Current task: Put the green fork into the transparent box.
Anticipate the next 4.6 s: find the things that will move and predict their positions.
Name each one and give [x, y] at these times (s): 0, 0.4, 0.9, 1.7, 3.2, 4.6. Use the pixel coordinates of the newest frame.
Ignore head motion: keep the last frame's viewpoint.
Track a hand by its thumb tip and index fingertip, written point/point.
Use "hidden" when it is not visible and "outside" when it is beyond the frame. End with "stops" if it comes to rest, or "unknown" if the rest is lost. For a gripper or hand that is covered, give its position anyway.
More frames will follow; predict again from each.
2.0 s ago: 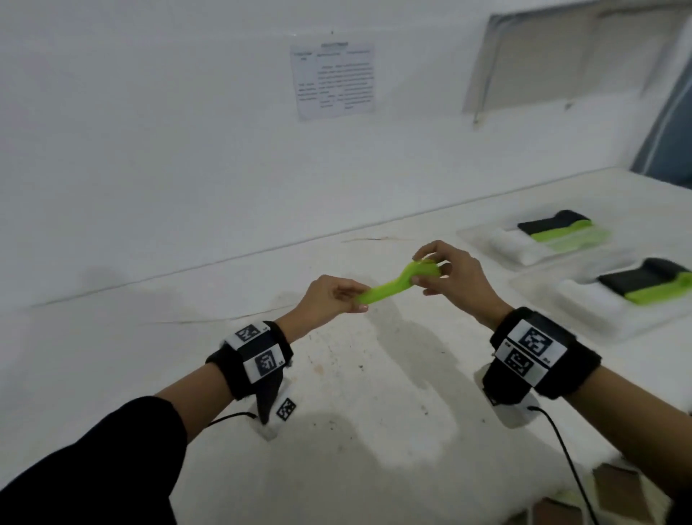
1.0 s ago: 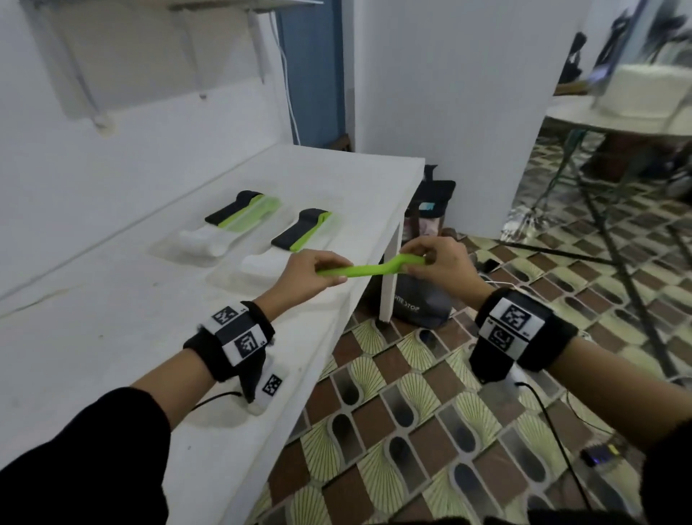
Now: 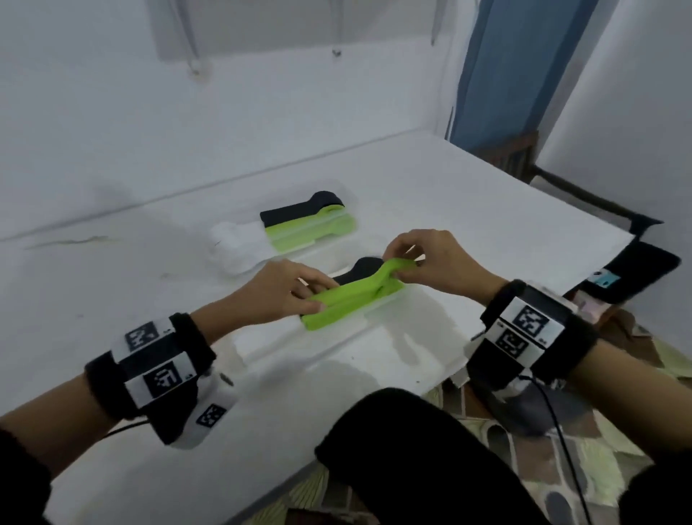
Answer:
green plastic fork: [360, 287] [358, 303] [362, 305] [359, 312] [336, 308] [365, 311]
left hand: [330, 313]/[339, 290] [326, 326]/[334, 307] [329, 331]/[341, 308] [336, 330]/[338, 311] [302, 319]/[298, 309] [342, 328]/[344, 324]
right hand: [398, 273]/[387, 264] [384, 287]/[379, 278] [382, 293]/[374, 292] [381, 301]/[384, 290] [377, 292]/[368, 291] [384, 300]/[384, 297]

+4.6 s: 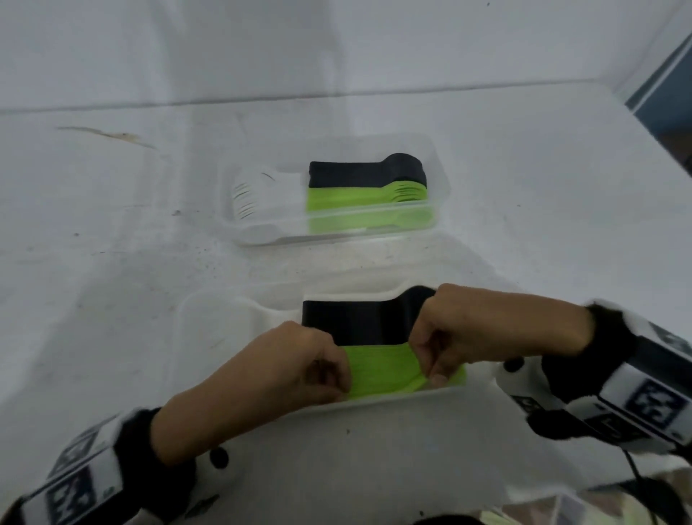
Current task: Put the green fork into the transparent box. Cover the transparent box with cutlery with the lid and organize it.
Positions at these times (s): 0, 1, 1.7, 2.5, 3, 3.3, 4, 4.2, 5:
transparent cutlery box: [330, 346] [330, 346] [330, 346] [330, 346] [338, 336] [317, 336] outside outside outside
left hand: [346, 397]/[351, 391] [350, 396]/[348, 385] [355, 343]/[358, 298] [338, 328]/[339, 296] [214, 310]/[189, 270] [170, 301]/[161, 266] outside outside outside
right hand: [422, 383]/[424, 380] [406, 381]/[406, 356] [395, 372]/[360, 297] [396, 329]/[378, 296] [429, 305]/[452, 249] [423, 289]/[436, 242] [85, 328]/[122, 271] [59, 331]/[95, 278] [218, 287]/[239, 239]

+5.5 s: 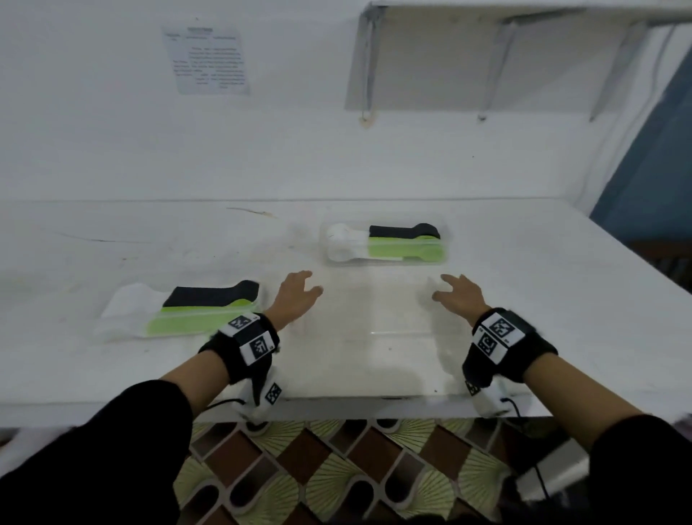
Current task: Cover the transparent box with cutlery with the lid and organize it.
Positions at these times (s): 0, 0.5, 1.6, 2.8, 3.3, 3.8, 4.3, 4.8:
transparent ribbed lid: [378, 307] [376, 307] [176, 263] [194, 276] [197, 285] [196, 288] stops
left hand: [320, 286]/[309, 273] [316, 287]/[297, 282] [62, 239]/[87, 248] [98, 260]/[104, 266] [96, 287]/[104, 266] [105, 275]/[107, 264] [107, 275]/[112, 264] [101, 273]/[110, 265]
right hand: [432, 296]/[442, 277] [436, 293]/[452, 272] [236, 239]/[249, 238] [256, 268]/[267, 257] [243, 276]/[250, 273] [254, 273]/[274, 264] [251, 267]/[269, 259] [247, 266]/[265, 258]

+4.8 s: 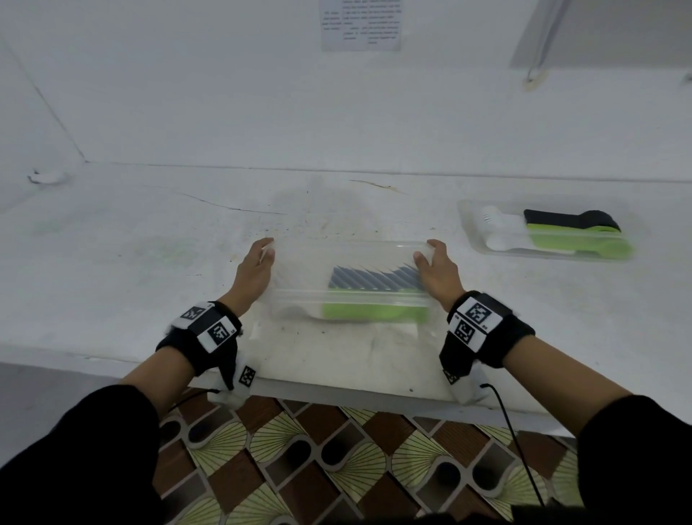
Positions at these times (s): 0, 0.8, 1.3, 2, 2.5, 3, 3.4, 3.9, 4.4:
transparent cutlery box: [350, 297] [350, 294] [351, 295] [353, 296] [353, 296] [354, 294] [354, 290] [357, 227] [351, 181]
transparent ribbed lid: [348, 268] [351, 272] [350, 272] [354, 268] [352, 268] [354, 268] [354, 265] [357, 206] [352, 165]
left hand: [271, 248]/[273, 238] [278, 234]/[289, 247] [277, 238]/[289, 236] [306, 255]/[297, 235] [286, 249]/[292, 243] [283, 256]/[289, 242] [284, 253]/[284, 243] [293, 191]/[291, 182] [302, 148]/[300, 143]
right hand: [419, 252]/[429, 242] [430, 239]/[427, 252] [428, 244]/[426, 245] [407, 254]/[421, 239] [405, 257]/[422, 242] [406, 263]/[419, 246] [410, 262]/[418, 244] [409, 197]/[422, 185] [397, 160]/[406, 149]

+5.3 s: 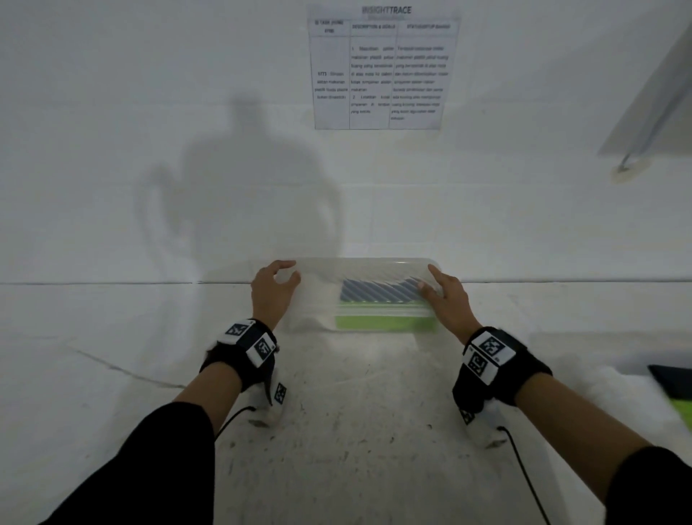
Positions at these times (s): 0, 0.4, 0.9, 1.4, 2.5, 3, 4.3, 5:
transparent cutlery box: [654, 406] [654, 406] [654, 406] [654, 406] outside outside outside outside
left hand: [297, 272]/[294, 264] [320, 274]/[323, 260] [552, 356]/[574, 345] [671, 398]/[678, 377] [624, 358]/[616, 345] outside/[689, 455] [672, 419]/[661, 439] outside
right hand: [421, 285]/[431, 268] [462, 291]/[461, 273] outside outside outside outside outside outside

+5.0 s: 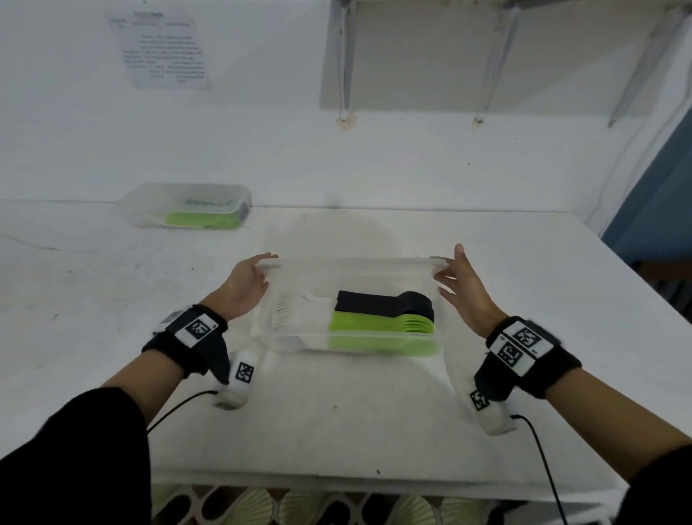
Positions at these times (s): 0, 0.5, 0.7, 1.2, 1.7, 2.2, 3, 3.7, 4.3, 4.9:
transparent cutlery box: [353, 322] [353, 322] [353, 322] [355, 324] [356, 325] [356, 327] [356, 324] [356, 326] [355, 326] [227, 330]
transparent ribbed lid: [355, 266] [353, 303] [353, 301] [354, 298] [356, 298] [356, 301] [356, 298] [357, 300] [353, 302] [213, 307]
left hand: [269, 257]/[286, 263] [274, 286]/[269, 275] [285, 283]/[272, 274] [279, 277]/[281, 270] [275, 271]/[290, 286] [283, 264]/[290, 273] [284, 266]/[290, 267] [288, 281]/[287, 269] [287, 287]/[285, 275] [108, 327]/[102, 307]
right hand: [455, 250]/[427, 263] [422, 295]/[435, 286] [411, 290]/[436, 279] [429, 277]/[435, 279] [432, 286]/[419, 293] [422, 273]/[419, 296] [423, 270]/[427, 277] [423, 288]/[434, 276] [420, 293]/[416, 285] [277, 281]/[279, 263]

